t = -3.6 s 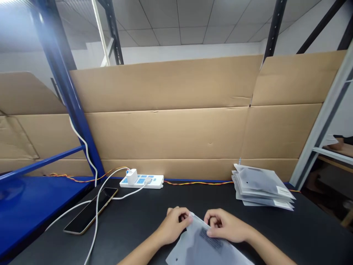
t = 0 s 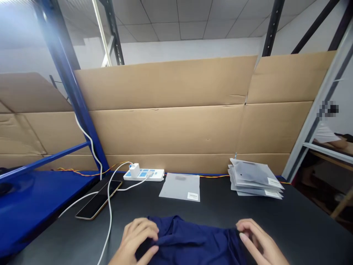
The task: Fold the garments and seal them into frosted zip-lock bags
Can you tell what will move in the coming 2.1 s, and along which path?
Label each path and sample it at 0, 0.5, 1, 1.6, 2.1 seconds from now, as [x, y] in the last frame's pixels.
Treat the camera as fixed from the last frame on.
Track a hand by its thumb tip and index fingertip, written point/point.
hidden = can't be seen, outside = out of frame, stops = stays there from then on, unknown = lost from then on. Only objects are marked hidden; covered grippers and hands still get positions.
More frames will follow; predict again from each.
navy blue garment: [193, 243] [188, 251] [203, 243] [196, 233] [196, 233]

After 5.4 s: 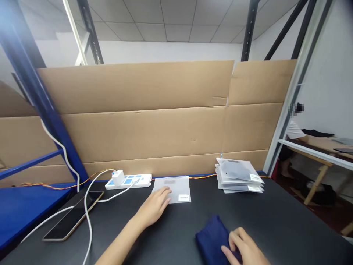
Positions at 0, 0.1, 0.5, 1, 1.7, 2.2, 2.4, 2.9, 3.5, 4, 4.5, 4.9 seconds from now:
frosted zip-lock bag: [173, 190] [171, 191] [168, 237] [177, 233] [176, 246] [171, 247] [170, 246] [174, 241] [178, 240] [189, 239] [191, 236] [194, 229]
navy blue garment: hidden hidden [223, 227] [210, 190] [199, 225] [189, 237] [189, 243] [175, 248] [179, 248] [189, 245] [189, 243] [189, 239]
left hand: [170, 201]/[175, 196] [165, 206]/[168, 197] [155, 224]/[161, 219] [167, 210]/[169, 214] [177, 218]/[178, 223] [173, 218]/[176, 222] [175, 220]/[176, 223] [169, 216]/[167, 221] [177, 208]/[180, 216] [186, 216]/[184, 220] [186, 220]/[182, 226] [176, 211]/[180, 218]

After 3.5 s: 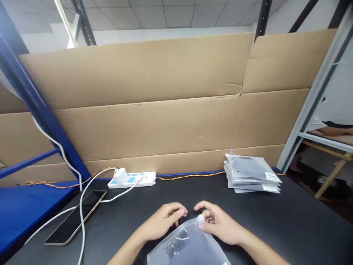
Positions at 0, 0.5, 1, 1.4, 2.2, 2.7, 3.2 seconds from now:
frosted zip-lock bag: [188, 246] [200, 247] [202, 243] [205, 235] [201, 250] [206, 245] [206, 240]
navy blue garment: [189, 252] [200, 251] [199, 250] [198, 245] [203, 254] [205, 249] [204, 245]
left hand: [186, 212]/[189, 220] [197, 221]/[194, 224] [196, 225]/[192, 231] [185, 215]/[188, 222] [192, 240]/[196, 227] [195, 236]/[194, 238] [190, 240]/[192, 237]
right hand: [199, 228]/[196, 215] [200, 215]/[199, 208] [204, 209]/[207, 207] [212, 199]/[214, 200] [203, 222]/[204, 226] [204, 209]/[207, 215] [207, 203]/[210, 210]

